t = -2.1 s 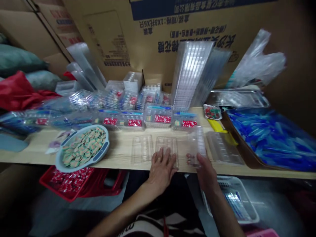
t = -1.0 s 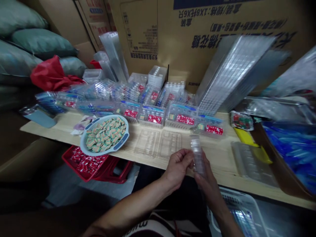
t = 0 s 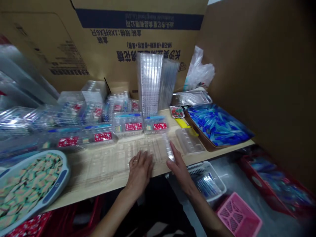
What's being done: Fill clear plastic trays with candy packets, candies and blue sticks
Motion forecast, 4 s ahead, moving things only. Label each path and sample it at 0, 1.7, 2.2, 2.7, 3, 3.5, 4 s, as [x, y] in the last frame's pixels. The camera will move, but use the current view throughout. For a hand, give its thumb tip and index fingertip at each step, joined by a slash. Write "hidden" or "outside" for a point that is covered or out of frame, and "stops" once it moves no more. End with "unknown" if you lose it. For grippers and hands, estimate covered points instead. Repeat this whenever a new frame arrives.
stack of clear plastic trays: [169, 149] [179, 141] [180, 140] [177, 137] [170, 129] [161, 122] [153, 120]
clear plastic tray: [148, 151] [140, 155] stops
left hand: [153, 164]/[155, 157] [175, 171]/[174, 157] [168, 166]/[171, 149] [161, 169]/[166, 155] [166, 165]/[171, 154] [158, 163]/[164, 155] [157, 166]/[161, 158]
right hand: [166, 161]/[170, 142] [179, 152]/[183, 137] [181, 142]/[183, 128] [195, 128]/[174, 127] [190, 126]/[169, 126] [165, 135]/[167, 114] [165, 128]/[154, 114]

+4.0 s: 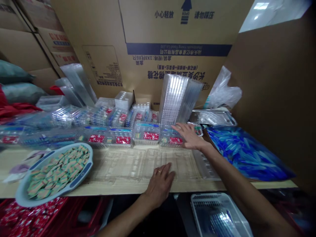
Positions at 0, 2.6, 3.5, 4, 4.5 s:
stack of clear plastic trays: [173, 133] [161, 140] [172, 134] [174, 138] [174, 138]
red candy packet: hidden hidden [131, 162] [149, 173] [180, 168]
red candy packet: hidden hidden [131, 162] [146, 170] [147, 165]
red candy packet: hidden hidden [130, 161] [142, 168] [138, 161]
right hand: [181, 143]/[172, 127] [127, 179]/[121, 167] [180, 136]/[178, 134] [158, 164]/[155, 161] [186, 164]/[185, 167]

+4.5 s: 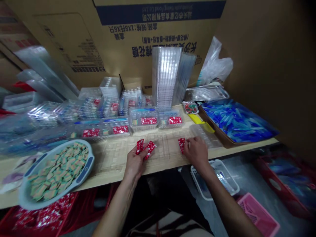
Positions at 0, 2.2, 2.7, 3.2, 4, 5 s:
red candy packet: [150, 149] hidden [161, 152] stops
red candy packet: [140, 146] [139, 156] stops
red candy packet: hidden hidden hidden [9, 231] [95, 175] [113, 156]
right hand: [186, 141]/[185, 144] [139, 162]/[131, 163] [134, 165]/[126, 168] [136, 164]/[127, 167] [139, 163]/[129, 165] [213, 109]/[217, 106]

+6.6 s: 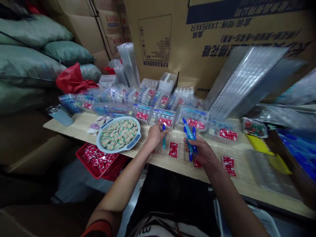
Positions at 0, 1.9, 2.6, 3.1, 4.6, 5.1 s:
bunch of blue sticks: [190, 137] [238, 154] [237, 154] [221, 148] [269, 155] hidden
blue stick: [164, 137] [187, 148] stops
left hand: [169, 131]/[165, 125] [164, 137]/[165, 138] [154, 134]/[153, 132] [161, 137]/[160, 135] [208, 172]/[219, 165] [190, 170]/[198, 164]
right hand: [187, 141]/[188, 136] [230, 152]/[232, 151] [229, 152]/[229, 149] [222, 155]/[219, 151] [268, 160]/[263, 157] unknown

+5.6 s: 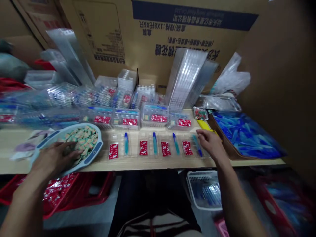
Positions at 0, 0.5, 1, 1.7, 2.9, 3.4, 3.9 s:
handful of green and beige candies: hidden hidden [62, 151] [61, 145] [60, 145] [64, 143] [60, 146]
left hand: [75, 148]/[73, 146] [72, 148]/[68, 145] [57, 151]/[62, 145] [57, 144]/[61, 140] [56, 142]/[57, 141] [57, 143]/[58, 142] [58, 145]/[57, 141]
right hand: [200, 134]/[196, 130] [205, 137]/[201, 134] [140, 147]/[135, 146] [70, 141]/[70, 141] [66, 144]/[68, 146] [68, 144]/[70, 145] [74, 139]/[74, 138]

